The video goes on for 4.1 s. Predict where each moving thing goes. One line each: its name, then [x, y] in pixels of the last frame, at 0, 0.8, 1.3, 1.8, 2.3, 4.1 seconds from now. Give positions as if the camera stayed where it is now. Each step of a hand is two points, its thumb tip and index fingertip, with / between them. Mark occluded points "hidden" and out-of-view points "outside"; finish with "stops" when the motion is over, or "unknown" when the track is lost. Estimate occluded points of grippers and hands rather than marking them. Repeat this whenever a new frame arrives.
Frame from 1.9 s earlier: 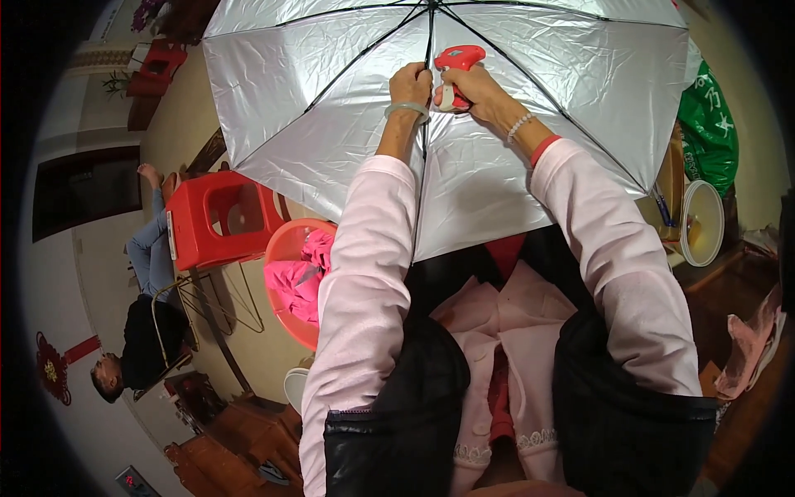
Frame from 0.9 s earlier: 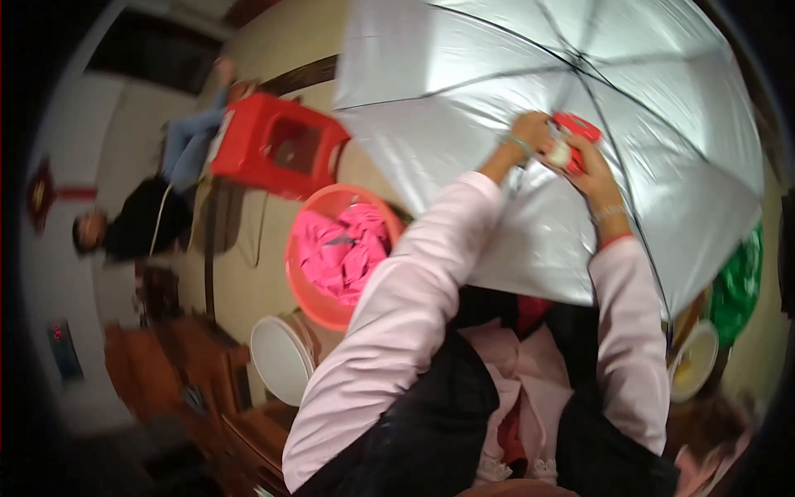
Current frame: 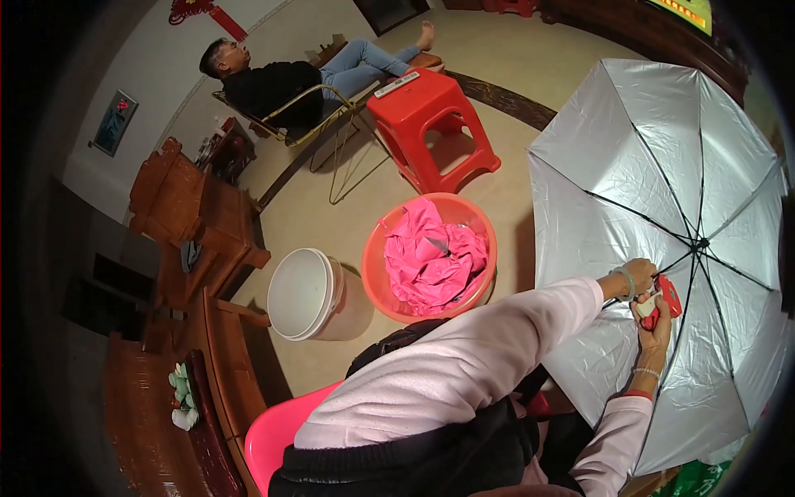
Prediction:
pink umbrella with silver lining: [671, 255] [669, 261] [660, 279] [645, 282] stops
red tagging gun: [661, 301] [660, 305] [662, 302] [681, 323] [658, 299] [666, 309]
left hand: [647, 280]/[647, 280] [647, 283]/[647, 283] [648, 273]/[647, 273] [649, 242]/[644, 234] [644, 280]/[643, 276] [644, 267]/[642, 263]
right hand: [658, 296]/[654, 291] [659, 300]/[653, 295] [660, 297]/[656, 289] [672, 321]/[673, 313] [653, 292]/[651, 289] [665, 304]/[659, 297]

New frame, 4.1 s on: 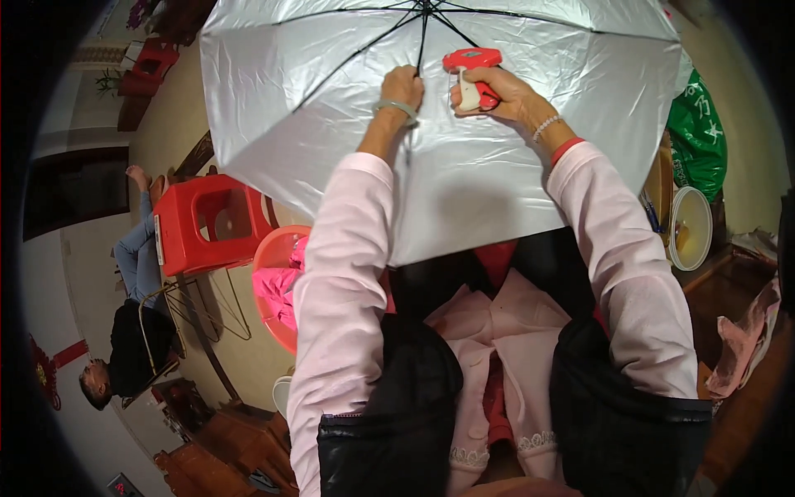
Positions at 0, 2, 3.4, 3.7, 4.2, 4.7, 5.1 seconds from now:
pink umbrella with silver lining: [435, 84] [442, 55] [416, 58] [415, 58] [414, 59] [416, 76] [438, 89]
red tagging gun: [473, 73] [488, 78] [473, 74] [473, 74] [473, 73] [456, 71] [471, 78]
left hand: [419, 77]/[415, 76] [470, 86]/[465, 83] [442, 80]/[442, 79] [442, 80]/[443, 80] [441, 80]/[443, 80] [438, 83]/[430, 87] [439, 77]/[435, 72]
right hand: [466, 72]/[457, 76] [487, 74]/[475, 76] [468, 70]/[460, 73] [469, 70]/[459, 74] [468, 70]/[458, 73] [460, 85]/[448, 75] [466, 76]/[454, 79]

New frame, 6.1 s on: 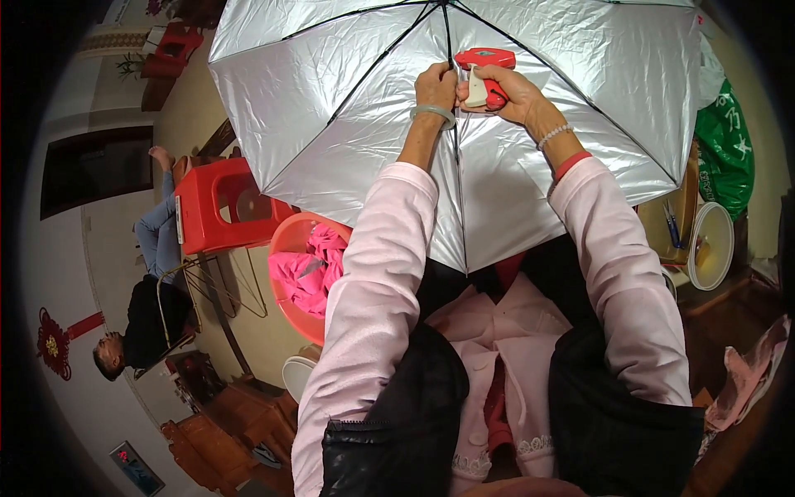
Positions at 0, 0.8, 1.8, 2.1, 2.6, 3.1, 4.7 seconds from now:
pink umbrella with silver lining: [450, 81] [451, 79] [460, 86] [459, 77] [457, 72] [460, 27] [456, 82]
red tagging gun: [484, 72] [487, 71] [516, 57] [507, 59] [480, 68] [513, 143] [741, 199]
left hand: [455, 72]/[452, 68] [458, 71]/[456, 68] [428, 72]/[428, 70] [435, 57]/[425, 55] [447, 68]/[444, 60] [447, 69]/[448, 63] [442, 215]/[444, 208]
right hand: [478, 72]/[467, 74] [479, 71]/[468, 73] [507, 60]/[498, 62] [493, 68]/[488, 64] [466, 76]/[463, 73] [505, 159]/[489, 152] [732, 184]/[717, 165]

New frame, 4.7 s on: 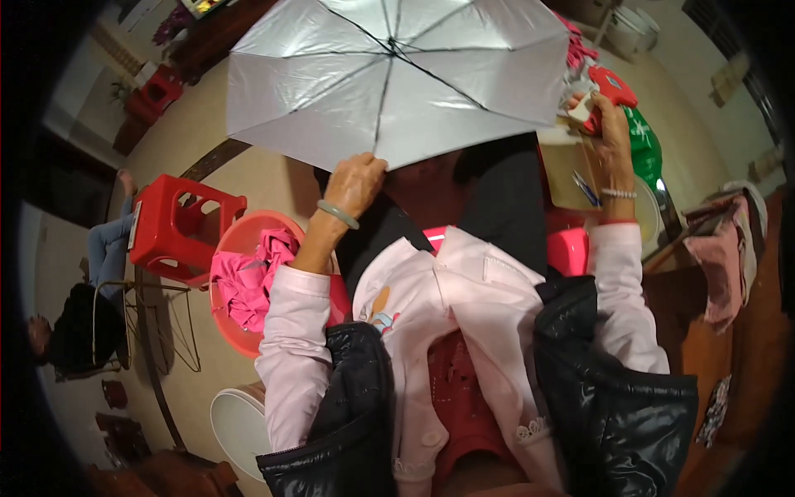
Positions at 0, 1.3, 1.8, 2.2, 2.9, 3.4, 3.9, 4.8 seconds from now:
pink umbrella with silver lining: [393, 68] [394, 63] [420, 54] [397, 60] outside hidden outside outside
red tagging gun: [604, 94] [583, 164] hidden hidden [553, 169] stops
left hand: [381, 172]/[383, 165] [469, 197]/[456, 193] [440, 226]/[432, 221] [452, 224]/[451, 221] [453, 200]/[460, 194] [441, 102]/[471, 107] [424, 164]/[440, 162] [400, 146]/[400, 132]
right hand: [595, 93]/[582, 93] [567, 136]/[572, 138] outside outside outside outside outside outside

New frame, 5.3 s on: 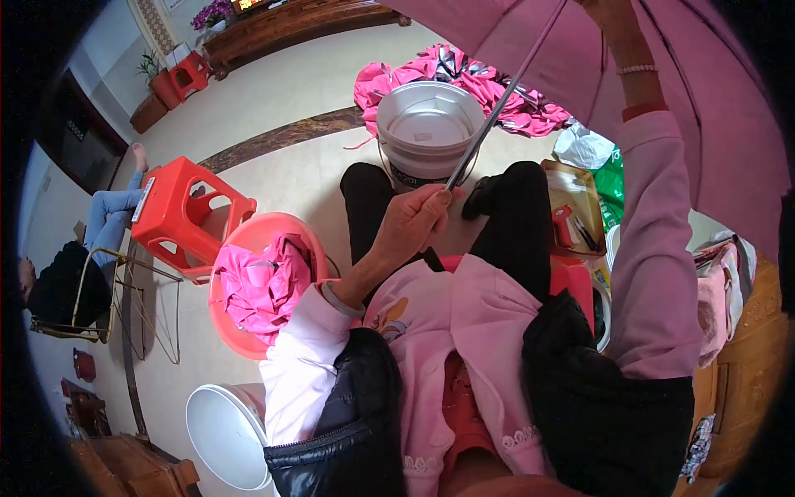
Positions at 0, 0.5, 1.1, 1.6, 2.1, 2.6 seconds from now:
pink umbrella with silver lining: [627, 68] [612, 55] [490, 14] [464, 52] [432, 110] [368, 102]
left hand: [444, 193]/[460, 200] [453, 194]/[465, 198] [435, 128]/[437, 141] [480, 159]/[443, 108] [423, 148]/[426, 150] [367, 134]/[370, 129]
right hand: outside outside [459, 33]/[443, 50] [460, 102]/[456, 120] [420, 184]/[414, 208] [416, 226]/[421, 233]

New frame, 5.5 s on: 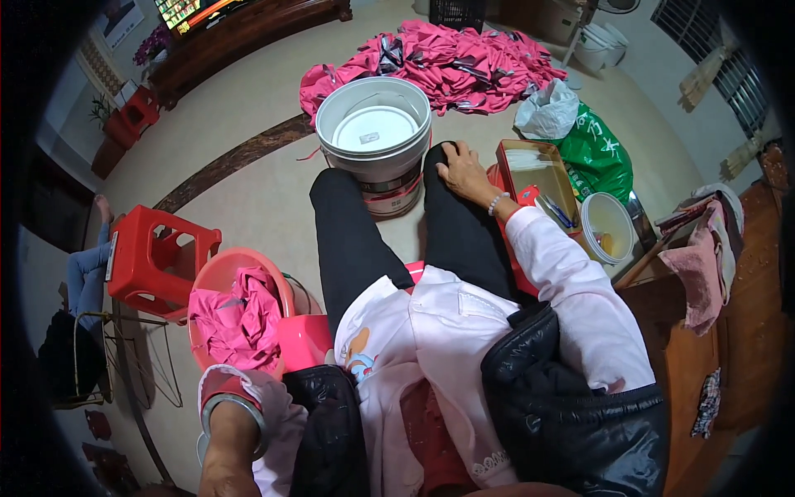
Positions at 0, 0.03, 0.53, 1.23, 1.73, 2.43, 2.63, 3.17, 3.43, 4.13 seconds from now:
pink umbrella with silver lining: [236, 321] [236, 321] [236, 321] [236, 321] [238, 322] [255, 299] [244, 318] [223, 328] [198, 311] [373, 238]
left hand: outside outside outside [194, 285]/[197, 295] [225, 294]/[233, 298] [279, 314]/[277, 314] [266, 332]/[262, 331] [253, 324]/[250, 322] [233, 284]/[230, 282] [371, 172]/[365, 164]
right hand: [443, 166]/[448, 145] [440, 167]/[445, 146] [428, 174]/[433, 153] [440, 160]/[441, 140] [443, 157]/[445, 138] unknown

